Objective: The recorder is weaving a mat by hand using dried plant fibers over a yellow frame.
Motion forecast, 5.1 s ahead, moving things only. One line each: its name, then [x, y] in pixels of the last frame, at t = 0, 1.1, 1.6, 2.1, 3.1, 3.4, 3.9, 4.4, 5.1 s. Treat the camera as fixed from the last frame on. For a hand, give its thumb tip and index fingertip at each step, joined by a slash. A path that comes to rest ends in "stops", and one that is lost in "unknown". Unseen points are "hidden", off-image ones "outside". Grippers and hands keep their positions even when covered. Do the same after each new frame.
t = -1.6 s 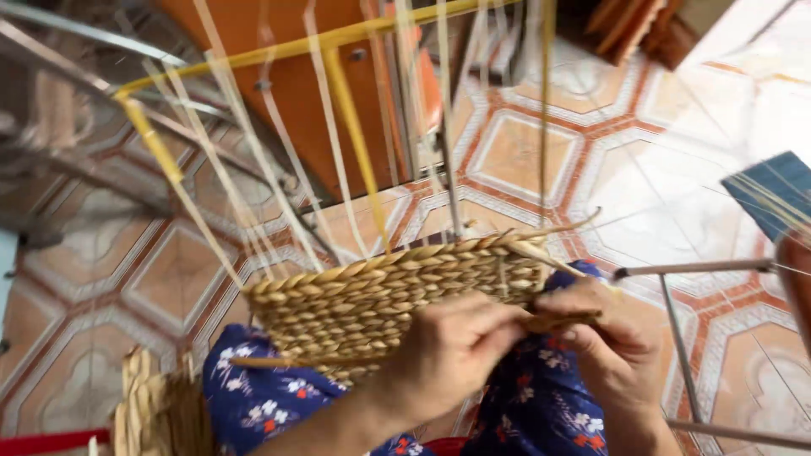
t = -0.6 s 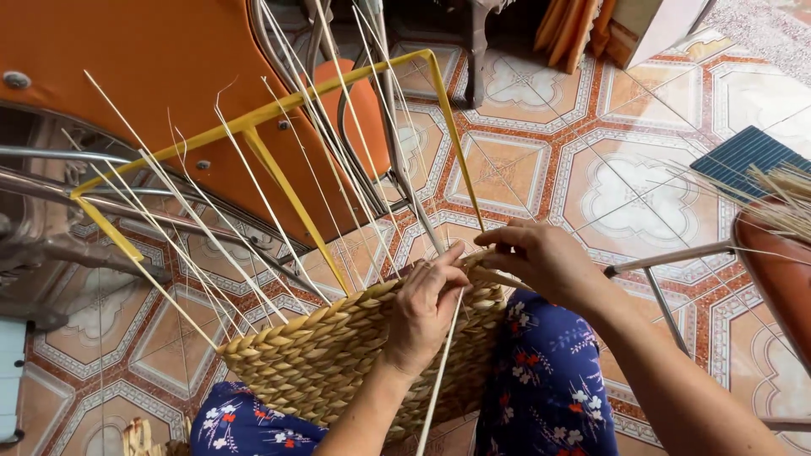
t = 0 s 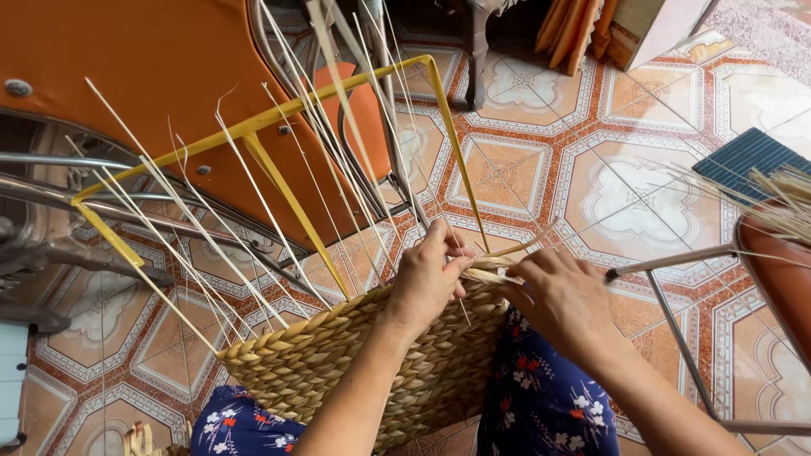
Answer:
long dried fiber strand: [492, 274] [620, 188] hidden hidden [320, 343] [436, 341] [476, 353] [464, 342] [526, 337]
shorter dried fiber strand: [507, 251] hidden [391, 206] [600, 209] [630, 200] [557, 187] [426, 163] [437, 350] [443, 349]
left hand: [470, 256]/[458, 246] [481, 244]/[478, 246] [458, 229]/[468, 224] [491, 259]/[484, 245] [491, 241]/[487, 235] [472, 237]/[467, 232] [482, 268]/[464, 273] [442, 386]/[435, 387] [448, 238]/[464, 252]
right hand: [504, 287]/[515, 275] [487, 212]/[472, 210] [516, 198]/[505, 202] [687, 161]/[651, 176] [491, 244]/[488, 232] [490, 246]/[489, 237] [492, 258]/[478, 253] [486, 261]/[474, 233] [479, 239]/[480, 230]

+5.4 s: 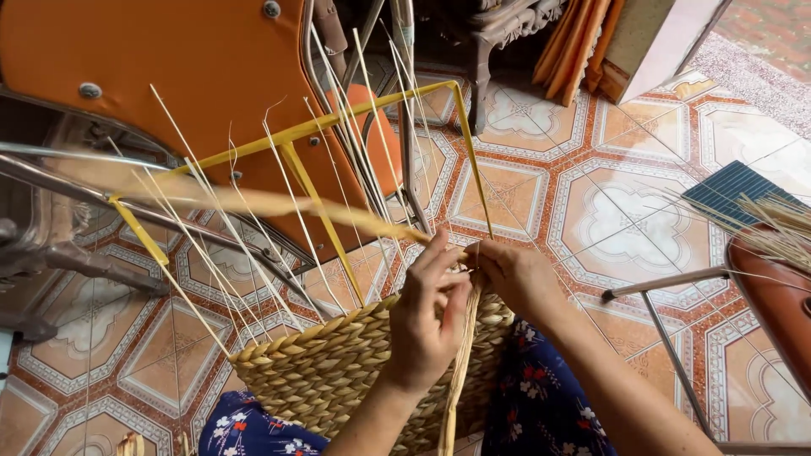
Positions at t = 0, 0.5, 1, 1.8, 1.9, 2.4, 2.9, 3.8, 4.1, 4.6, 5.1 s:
woven fiber mat on yellow frame: [362, 317] [353, 324] [381, 340] [360, 337] [361, 335] [383, 327] [373, 326] [368, 328] [357, 325] [368, 320] [364, 322]
long dried fiber strand: [266, 203] [454, 278] [374, 336] [324, 179] [301, 221] [360, 327] [337, 317] [334, 320] [398, 298] [331, 321] [333, 320]
shorter dried fiber strand: [460, 361] [459, 359] hidden hidden hidden [436, 341] [418, 392] [416, 392] [438, 293] [380, 284] [335, 276]
left hand: [468, 284]/[451, 250] [460, 291]/[436, 270] [424, 252]/[446, 272] [455, 269]/[452, 246] [446, 270]/[433, 235] [413, 339]/[404, 330] [227, 394]/[227, 391] [232, 358]/[213, 345] [444, 356]/[417, 332] [439, 281]/[440, 269] [444, 288]/[438, 281]
right hand: [477, 258]/[476, 257] [480, 252]/[485, 247] [464, 275]/[459, 261] [465, 254]/[459, 249] [466, 255]/[461, 252] [465, 258]/[467, 254] [464, 256]/[466, 246] [469, 254]/[471, 244] [468, 256]/[468, 242] [484, 249]/[479, 237] [450, 267]/[450, 257]

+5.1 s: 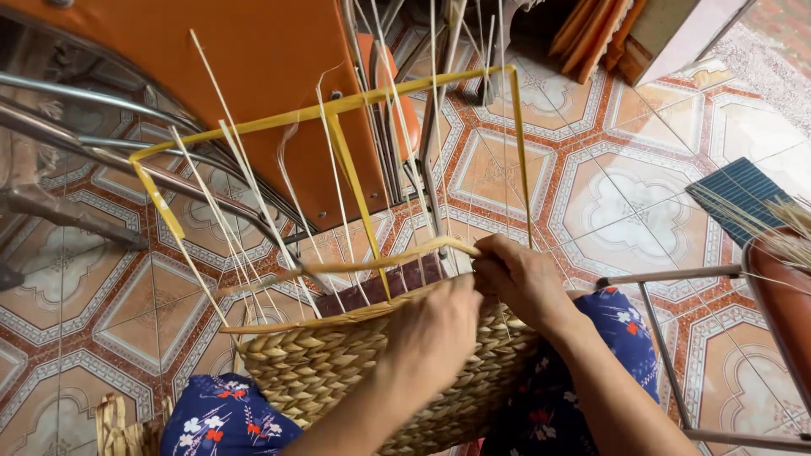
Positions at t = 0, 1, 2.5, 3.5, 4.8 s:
long dried fiber strand: [348, 317] [317, 338] [320, 269] [333, 195] [391, 348]
shorter dried fiber strand: [348, 266] hidden hidden [347, 309] hidden
left hand: [473, 292]/[465, 282] [450, 319]/[448, 282] [426, 328]/[429, 282] [435, 338]/[425, 320] [350, 445]/[343, 394]
right hand: [477, 266]/[476, 255] [478, 268]/[483, 258] [466, 274]/[469, 261] [447, 278]/[452, 262] [441, 280]/[446, 273]

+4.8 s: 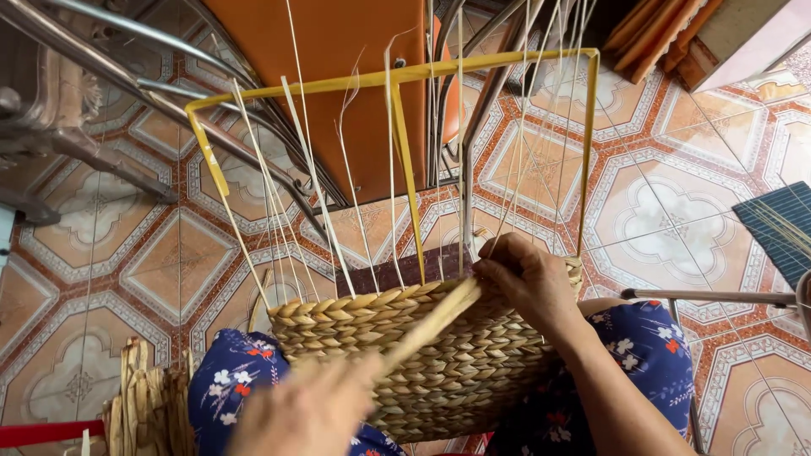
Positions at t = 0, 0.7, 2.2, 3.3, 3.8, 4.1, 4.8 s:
woven fiber mat on yellow frame: [418, 301] [434, 315] [426, 308] [432, 307] [420, 317] [426, 312] [426, 308]
long dried fiber strand: [424, 329] [364, 284] [412, 278] [338, 322] [394, 279] [445, 202] [345, 296]
left hand: [377, 417]/[374, 366] [445, 311]/[448, 280] [416, 309]/[410, 276] [407, 308]/[397, 283] [381, 300]/[377, 286] [424, 273]/[414, 235] [366, 289]/[390, 288]
right hand: [481, 269]/[486, 264] [475, 289]/[467, 262] [447, 285]/[440, 257] [445, 261]/[446, 253] [423, 287]/[419, 264] [439, 261]/[441, 249] [440, 260]/[425, 247]

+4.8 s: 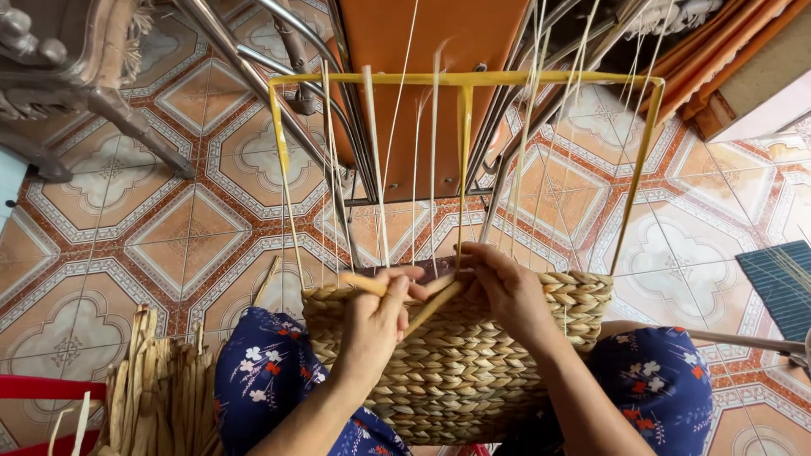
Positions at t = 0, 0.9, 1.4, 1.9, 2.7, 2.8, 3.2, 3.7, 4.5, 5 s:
woven fiber mat on yellow frame: [459, 310] [452, 317] [447, 314] [453, 310] [438, 323] [438, 323] [447, 315] [432, 317] [420, 330] [430, 319]
long dried fiber strand: [380, 286] [383, 361] [408, 360] hidden hidden hidden [452, 242] [376, 287] [378, 243] [343, 280]
shorter dried fiber strand: [431, 308] [468, 226] [411, 289] [416, 280] [424, 264] [416, 258] [394, 293] [370, 332] hidden hidden
left hand: [405, 283]/[424, 286] [437, 288]/[436, 276] [398, 295]/[390, 280] [401, 306]/[410, 283] [422, 290]/[402, 275] [409, 282]/[393, 253] [427, 277]/[425, 256] [363, 287]/[357, 284] [389, 293]/[374, 286] [377, 296]/[365, 258]
right hand: [478, 266]/[464, 251] [460, 279]/[457, 267] [447, 286]/[433, 271] [480, 267]/[470, 259] [440, 271]/[440, 261] [445, 269]/[445, 260] [447, 263]/[445, 259] [422, 275]/[420, 270] [407, 274]/[408, 265] [398, 279]/[391, 269]

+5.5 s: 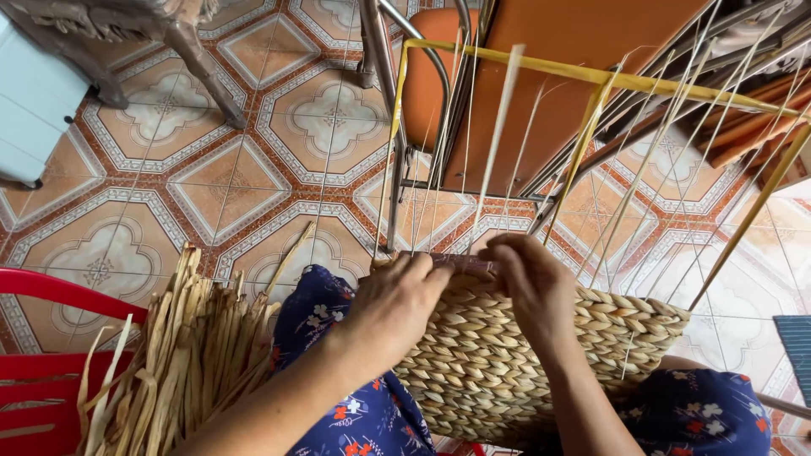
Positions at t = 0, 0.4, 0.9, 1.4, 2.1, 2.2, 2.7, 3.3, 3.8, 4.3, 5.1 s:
woven fiber mat on yellow frame: [504, 314] [528, 309] [520, 313] [499, 318] [501, 310] [500, 312] [524, 300] [537, 315] [533, 311] [534, 307] [527, 311]
long dried fiber strand: [425, 252] [438, 245] [436, 253] [435, 267] [424, 290] [427, 291] [414, 294] hidden hidden hidden hidden
thin curved dried fiber strand: hidden hidden hidden hidden [165, 377] [165, 381] [166, 352] [266, 310] [261, 302] [277, 295] [251, 314]
left hand: [430, 295]/[438, 266] [417, 265]/[430, 250] [450, 288]/[448, 281] [416, 268]/[402, 270] [215, 288]/[192, 293] [212, 300]/[189, 300] [148, 240]/[147, 229] [441, 273]/[443, 263] [438, 267]/[440, 263] [449, 278]/[448, 265] [398, 283]/[407, 270]
right hand: [490, 259]/[484, 247] [450, 274]/[451, 259] [452, 264]/[448, 257] [450, 268]/[453, 253] [523, 293]/[516, 280] [519, 297]/[512, 285] [508, 316]/[500, 306] [464, 277]/[466, 256] [459, 273]/[459, 254] [463, 314]/[467, 306] [448, 269]/[449, 256]

